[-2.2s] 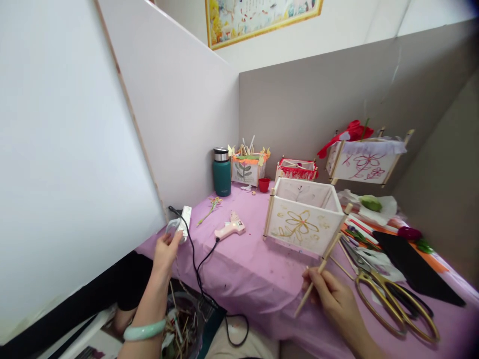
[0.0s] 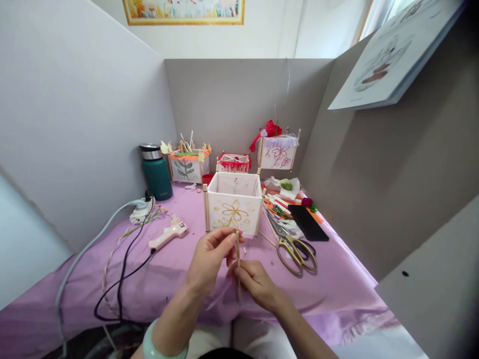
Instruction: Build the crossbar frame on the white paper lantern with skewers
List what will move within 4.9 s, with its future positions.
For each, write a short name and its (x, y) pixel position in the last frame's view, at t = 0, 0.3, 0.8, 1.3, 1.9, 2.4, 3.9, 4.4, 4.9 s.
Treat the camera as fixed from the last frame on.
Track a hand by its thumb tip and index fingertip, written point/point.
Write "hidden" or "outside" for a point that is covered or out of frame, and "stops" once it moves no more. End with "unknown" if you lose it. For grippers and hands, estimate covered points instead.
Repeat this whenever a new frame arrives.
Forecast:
wooden skewer: (239, 267) (239, 268) (237, 244) (244, 160) (239, 170) (238, 181) (235, 164) (235, 177) (240, 220)
left hand: (237, 234)/(240, 235) (240, 235)/(244, 235) (208, 203)/(211, 198) (204, 163)/(204, 163) (222, 170)/(220, 172) (220, 169)/(221, 173) (214, 163)/(215, 162) (236, 153)/(235, 150) (233, 191)/(230, 183)
right hand: (234, 267)/(227, 281) (233, 269)/(230, 283) (237, 249)/(238, 262) (241, 164)/(246, 172) (238, 174)/(244, 179) (239, 183)/(243, 188) (236, 169)/(238, 176) (235, 179)/(232, 191) (255, 255)/(256, 264)

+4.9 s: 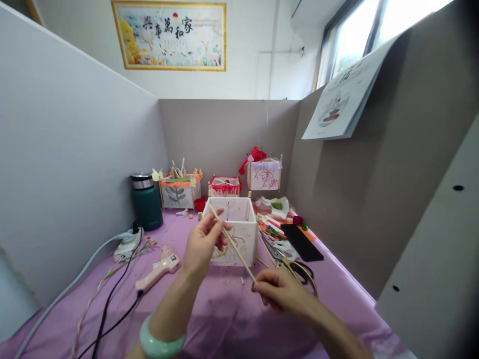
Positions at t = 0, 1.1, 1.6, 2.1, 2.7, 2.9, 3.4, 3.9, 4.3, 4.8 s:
wooden skewer: (235, 248) (208, 305) hidden hidden (213, 299) (207, 305) (205, 306) (209, 300) (209, 299) (204, 301)
gold-handled scissors: (288, 267) (281, 261) (296, 287) (298, 270) (268, 308) (266, 309) (261, 310) (260, 306) (259, 301) (256, 306)
left hand: (227, 220)/(224, 210) (243, 282)/(242, 284) unknown
right hand: (253, 286)/(255, 296) (295, 277)/(290, 267) (291, 293)/(289, 279) (289, 277)/(290, 262) (258, 337)/(258, 293) (254, 334)/(255, 292) (251, 329)/(252, 290) (261, 316)/(251, 293) (259, 307)/(251, 293) (246, 315)/(247, 294)

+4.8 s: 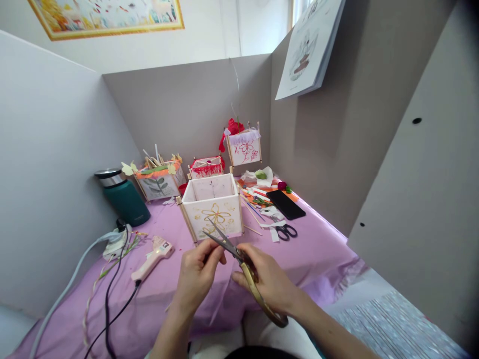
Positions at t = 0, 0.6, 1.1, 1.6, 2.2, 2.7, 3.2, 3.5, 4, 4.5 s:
wooden skewer: (192, 276) (187, 280) (186, 273) (201, 253) hidden hidden hidden (204, 249) (202, 253) (200, 257)
gold-handled scissors: (245, 267) (242, 268) (242, 261) (247, 263) (243, 267) (243, 267) (243, 267) (242, 266) (273, 234) (272, 234)
left hand: (222, 247)/(225, 257) (221, 248)/(223, 259) (218, 244)/(221, 252) (211, 241)/(214, 245) (207, 243)/(211, 254) (206, 245)/(210, 255) (206, 245)/(209, 257) (209, 242)/(212, 250) (185, 238)/(188, 245) (195, 216)/(200, 226)
right hand: (236, 277)/(235, 260) (235, 272)/(233, 257) (240, 262)/(233, 256) (244, 268)/(236, 260) (242, 268)/(232, 259) (242, 269)/(231, 264) (244, 269)/(233, 264) (241, 267)/(235, 267) (273, 235)/(274, 229) (242, 247)/(241, 238)

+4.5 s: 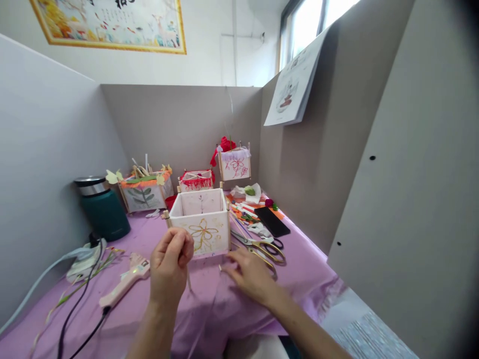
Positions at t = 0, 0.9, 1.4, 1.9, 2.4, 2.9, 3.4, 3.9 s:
wooden skewer: (187, 276) (200, 245) (200, 247) (200, 213) (201, 175) (201, 184) (201, 191) (205, 200)
left hand: (185, 231)/(189, 243) (198, 222)/(210, 219) (194, 219)/(201, 232) (192, 215)/(195, 238) (145, 158)/(165, 168) (180, 189)/(179, 189) (184, 192)/(184, 192) (183, 191)/(186, 192)
right hand: (229, 265)/(228, 256) (203, 270)/(203, 278) (202, 270)/(203, 276) (199, 270)/(199, 277) (201, 197)/(204, 207) (202, 194)/(208, 195) (202, 199)/(209, 199) (205, 205)/(211, 206)

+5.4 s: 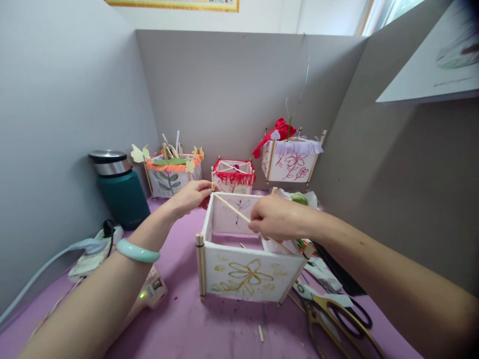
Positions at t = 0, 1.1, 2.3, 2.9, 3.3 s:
wooden skewer: (251, 222) (253, 223) (188, 338) (215, 316) (211, 318)
pink hot glue gun: (150, 293) (150, 293) (147, 291) (58, 354) outside
left hand: (217, 192)/(220, 196) (215, 196)/(214, 186) (122, 330)/(130, 295) outside unknown
right hand: (257, 228)/(262, 238) (256, 227)/(262, 234) outside outside outside

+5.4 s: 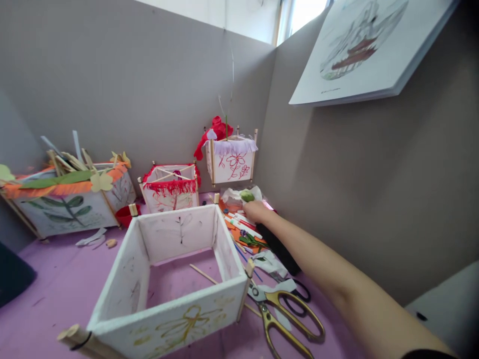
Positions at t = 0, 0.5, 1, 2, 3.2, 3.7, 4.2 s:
translucent glue stick: hidden (246, 200) (324, 213) hidden hidden hidden hidden
right hand: (244, 217)/(245, 212) (245, 199)/(245, 200) (333, 211)/(323, 206) unknown

